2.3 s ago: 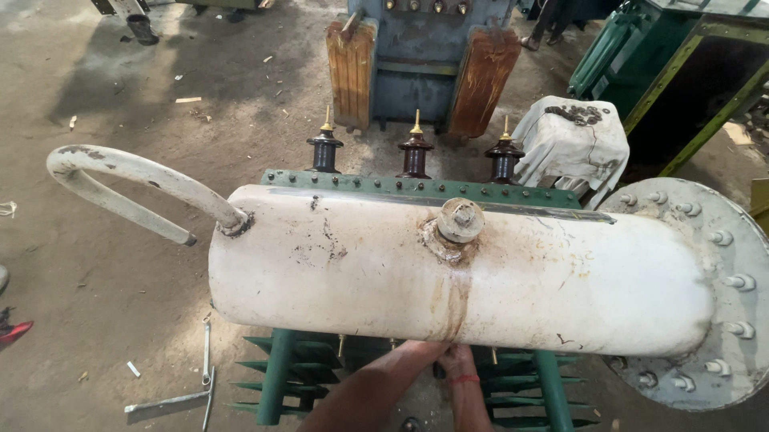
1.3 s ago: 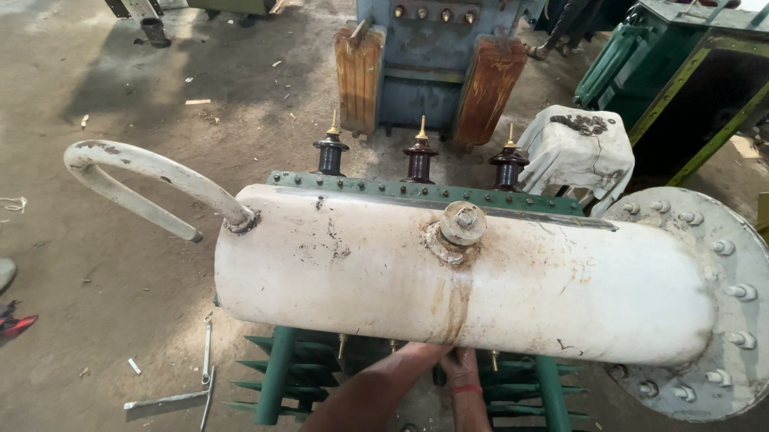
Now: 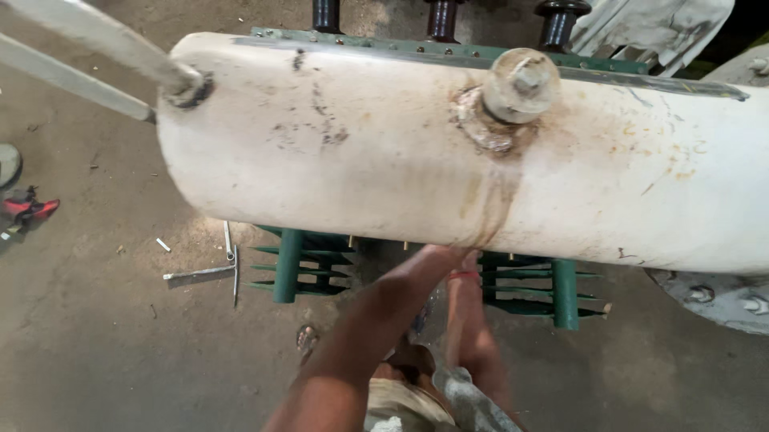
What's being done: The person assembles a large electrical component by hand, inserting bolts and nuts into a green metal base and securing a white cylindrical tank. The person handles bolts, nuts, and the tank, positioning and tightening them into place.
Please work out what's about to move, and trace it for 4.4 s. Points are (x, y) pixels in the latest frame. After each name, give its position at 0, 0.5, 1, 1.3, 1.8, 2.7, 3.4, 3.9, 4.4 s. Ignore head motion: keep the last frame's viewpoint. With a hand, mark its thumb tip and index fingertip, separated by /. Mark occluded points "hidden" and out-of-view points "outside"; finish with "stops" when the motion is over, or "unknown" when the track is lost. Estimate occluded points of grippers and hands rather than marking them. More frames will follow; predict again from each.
handful of dark metal nuts: hidden hidden hidden (417, 261) (269, 218) (291, 68) (298, 55) (286, 57) (288, 58)
left hand: (489, 208)/(489, 198) (483, 221)/(487, 208) (455, 236)/(463, 227) (309, 262)/(327, 247) (193, 99)/(202, 95) (277, 62)/(291, 47) (296, 38)/(312, 40) (303, 31)/(306, 38) (303, 49)/(305, 50)
right hand: (466, 231)/(451, 226) (472, 318)/(459, 315) (451, 272)/(439, 273) (440, 242)/(427, 244) (286, 198)/(280, 205) (284, 74)/(299, 63) (291, 55)/(310, 57) (282, 56)/(298, 60) (286, 60)/(291, 64)

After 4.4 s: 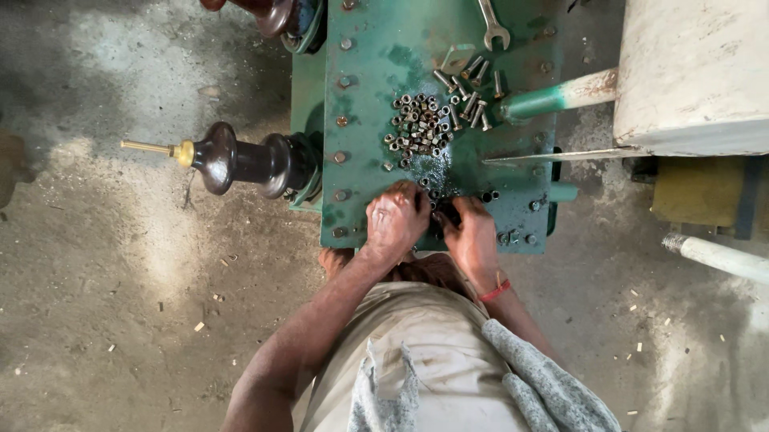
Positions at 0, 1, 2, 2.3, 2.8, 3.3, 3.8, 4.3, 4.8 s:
handful of dark metal nuts: (442, 212) (400, 198) (393, 203) (409, 163) (422, 175) (420, 174) (424, 170) (401, 173) (345, 182)
left hand: (424, 194)/(413, 195) (375, 179)/(395, 194) (387, 170)/(399, 182) (390, 163)/(388, 154) (381, 188)/(374, 163) (405, 192)/(397, 181) (408, 180)/(405, 172) (394, 140)/(410, 148) (333, 152)/(346, 162)
right hand: (442, 216)/(451, 205) (404, 209)/(411, 179) (417, 174)/(416, 153) (431, 177)/(415, 145) (436, 202)/(441, 154) (431, 187)/(421, 158) (426, 182)/(420, 162) (402, 173)/(401, 155) (407, 236)/(411, 219)

